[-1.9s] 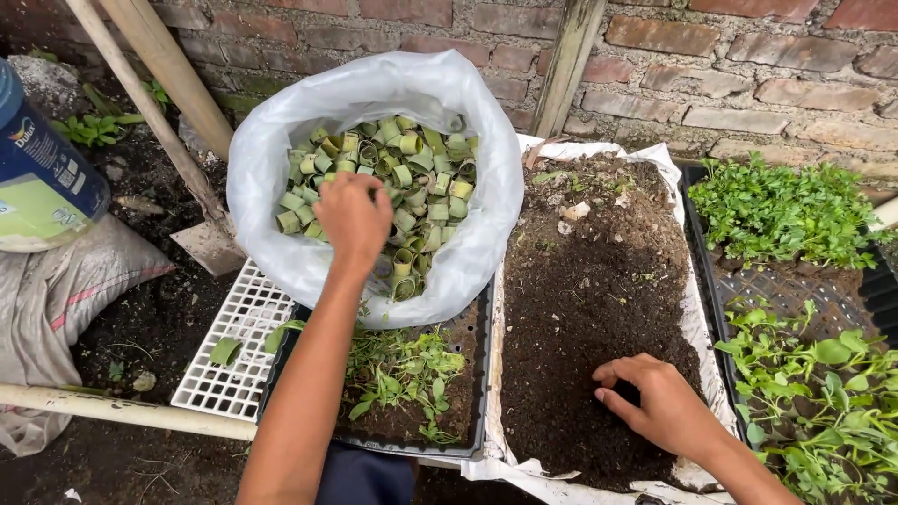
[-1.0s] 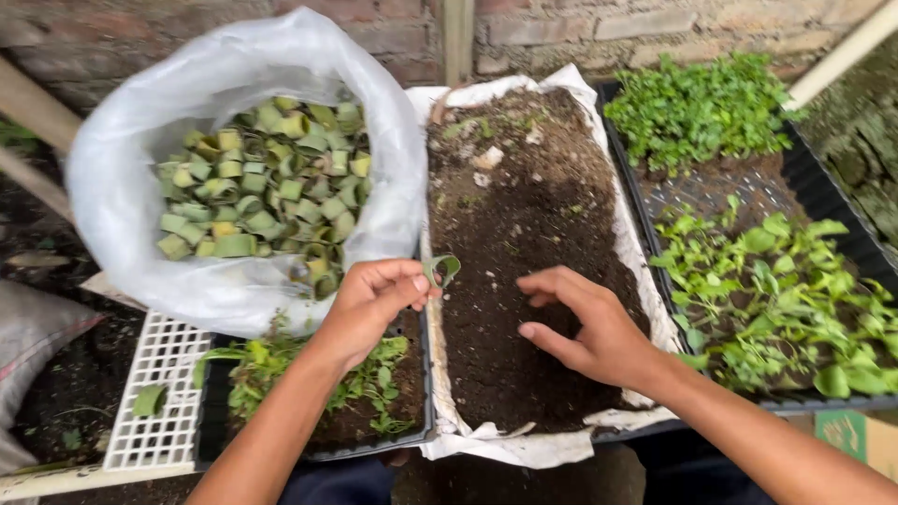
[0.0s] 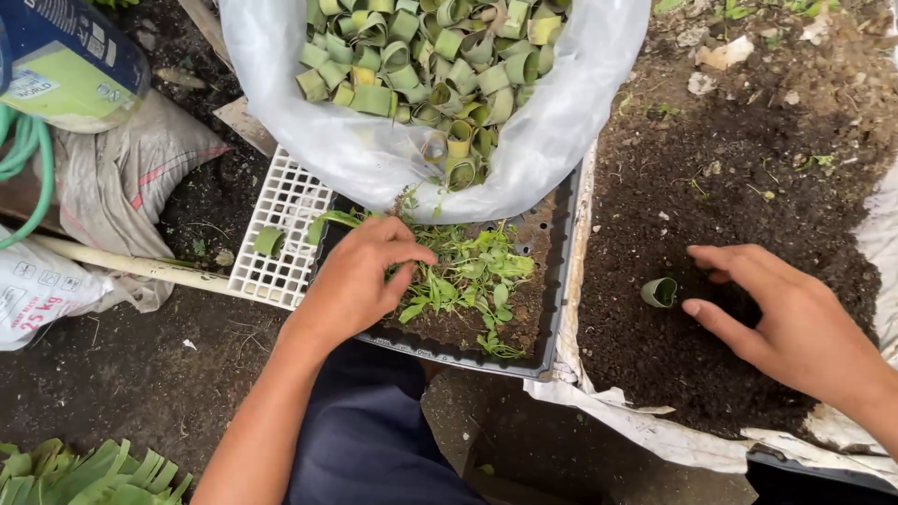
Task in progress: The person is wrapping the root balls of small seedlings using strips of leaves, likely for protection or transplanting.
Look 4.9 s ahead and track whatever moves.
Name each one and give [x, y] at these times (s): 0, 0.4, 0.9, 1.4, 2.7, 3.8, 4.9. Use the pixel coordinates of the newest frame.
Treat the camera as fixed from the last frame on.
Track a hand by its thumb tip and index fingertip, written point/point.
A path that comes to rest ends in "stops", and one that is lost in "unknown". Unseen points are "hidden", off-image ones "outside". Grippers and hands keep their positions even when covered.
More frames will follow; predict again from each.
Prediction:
rolled green leaf ring: [659, 293] [659, 293] [659, 293] [659, 293] [659, 293] hidden [641, 266]
small round-leaf seedling: hidden hidden hidden hidden [511, 261] [683, 250] [675, 233]
long-leaf seedling: [334, 222] [415, 252] [390, 199] [393, 184] [352, 219] stops
left hand: [410, 264]/[436, 258] [406, 247]/[422, 233] [410, 213]/[412, 205] [384, 204]/[392, 189] [459, 262]/[479, 243] [720, 273]/[729, 266] [663, 242]/[684, 194]
right hand: [692, 312]/[689, 254] [701, 306]/[693, 266] [699, 304]/[694, 263] [541, 311]/[533, 300] [541, 252]/[532, 245] [696, 287]/[676, 275] [656, 284]/[655, 254]

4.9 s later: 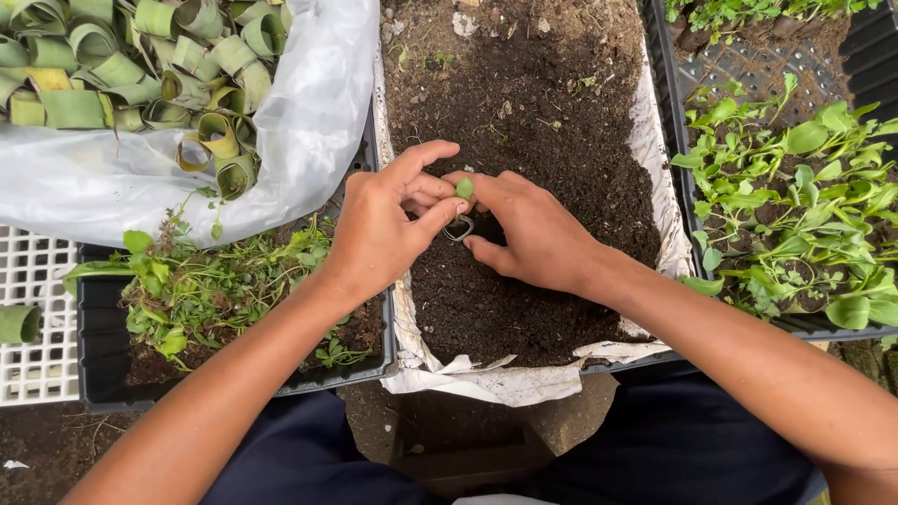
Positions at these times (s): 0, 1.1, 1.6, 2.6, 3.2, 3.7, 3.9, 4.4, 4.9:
left hand: [457, 203]/[458, 149] [458, 204]/[459, 140] [460, 207]/[465, 146] [464, 214]/[475, 170] [455, 210]/[457, 163] stops
right hand: [473, 244]/[463, 213] [549, 261]/[553, 216] [518, 256]/[526, 207] [470, 247]/[459, 186] [533, 271]/[559, 235] [493, 260]/[476, 236] [483, 239]/[465, 193] [509, 232]/[485, 189] [508, 251]/[476, 227]

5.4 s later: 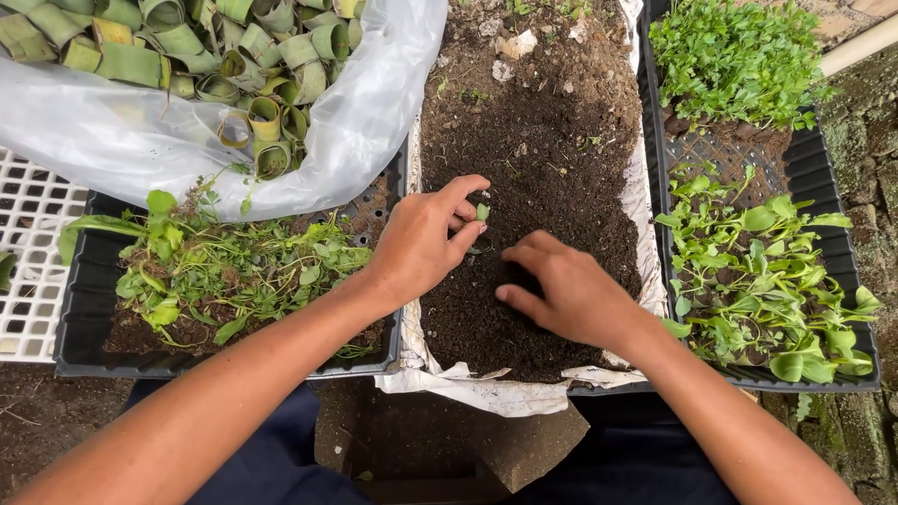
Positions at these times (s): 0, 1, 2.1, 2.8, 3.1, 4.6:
right hand: [503, 289]/[501, 263] [495, 262]/[486, 225] [517, 270]/[496, 246] [510, 299]/[514, 286] [518, 268]/[506, 262] [496, 239]/[479, 227]

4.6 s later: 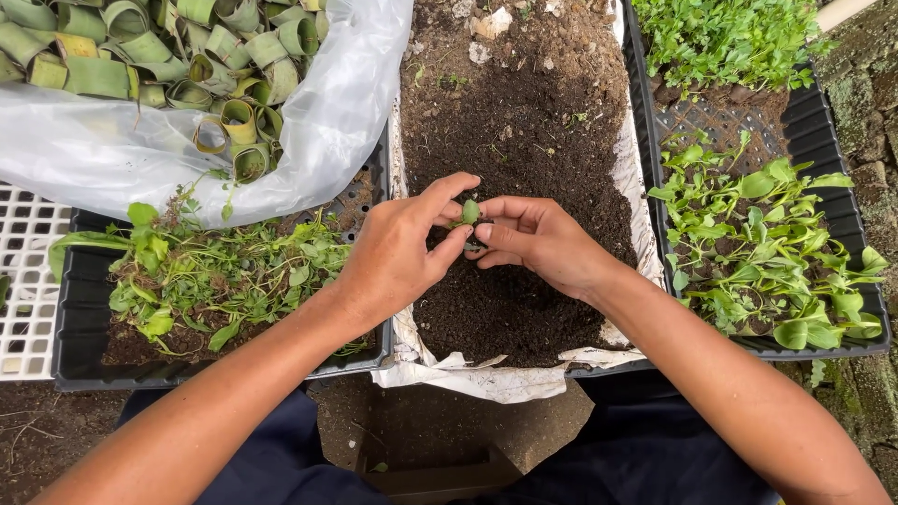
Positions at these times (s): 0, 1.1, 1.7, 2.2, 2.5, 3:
rolled green leaf ring: [474, 247] [452, 231] [458, 236] [471, 234] [477, 244] [479, 245]
small round-leaf seedling: [469, 213] [448, 201] [453, 212] [463, 202] [475, 209] [479, 210]
left hand: [461, 229]/[477, 177] [442, 219]/[453, 170] [445, 225]/[457, 181] [452, 220]/[467, 168] [463, 223]/[480, 174] [467, 226]/[482, 175]
right hand: [478, 230]/[461, 219] [508, 249]/[512, 229] [480, 238]/[467, 218] [488, 219]/[467, 200] [481, 225]/[467, 208] [476, 235]/[466, 211]

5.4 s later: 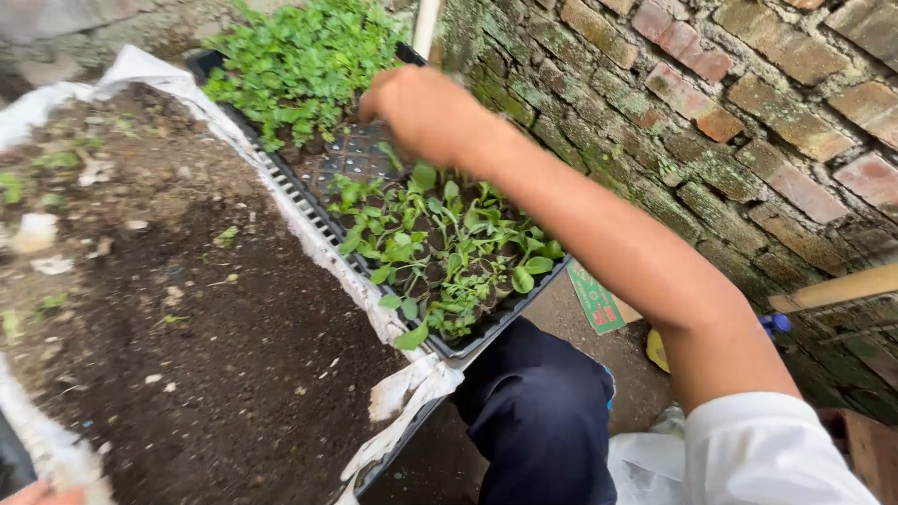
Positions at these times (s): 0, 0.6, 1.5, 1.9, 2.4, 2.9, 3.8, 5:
rolled green leaf ring: hidden hidden hidden hidden hidden outside [196, 481] hidden
right hand: [410, 121]/[368, 126] [234, 406]/[268, 389] [234, 415]/[228, 394] [241, 420]/[231, 399] [244, 416]/[234, 396] [175, 450]/[126, 415] [209, 504]/[177, 469] outside/[246, 496]

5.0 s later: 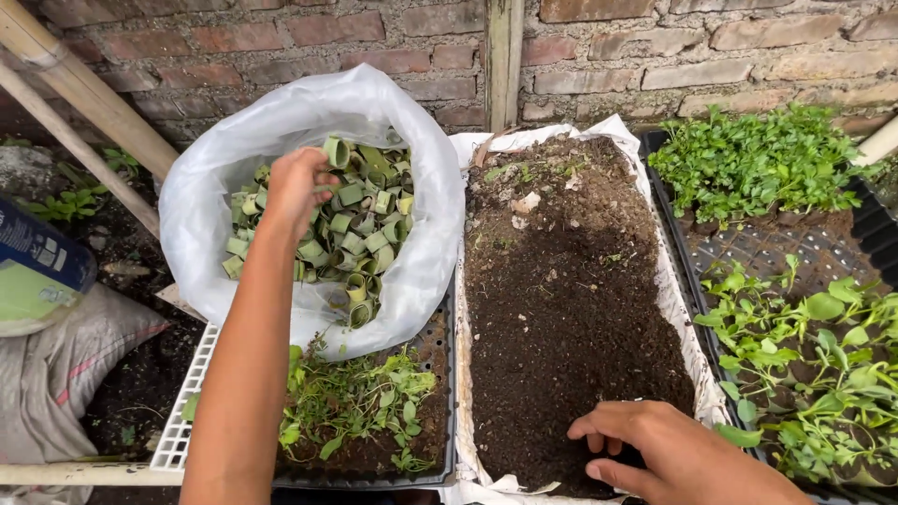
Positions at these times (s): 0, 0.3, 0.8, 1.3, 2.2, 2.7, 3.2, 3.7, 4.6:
rolled green leaf ring: [337, 151] [493, 301] [554, 388] [562, 393] [591, 376] [588, 381] stops
left hand: [326, 159]/[331, 155] [475, 296]/[486, 306] [549, 394]/[558, 365] [552, 396]/[563, 370] [359, 343]/[367, 318] [405, 355]/[407, 320] [411, 362]/[414, 323] [417, 359]/[417, 320] [429, 358]/[426, 317]
right hand: [584, 467]/[570, 441] [554, 400]/[554, 329] [546, 405]/[544, 359] [548, 406]/[547, 371] [587, 397]/[582, 355] [555, 406]/[563, 384] [548, 313]/[544, 277] [555, 324]/[543, 317] [507, 278]/[509, 270]

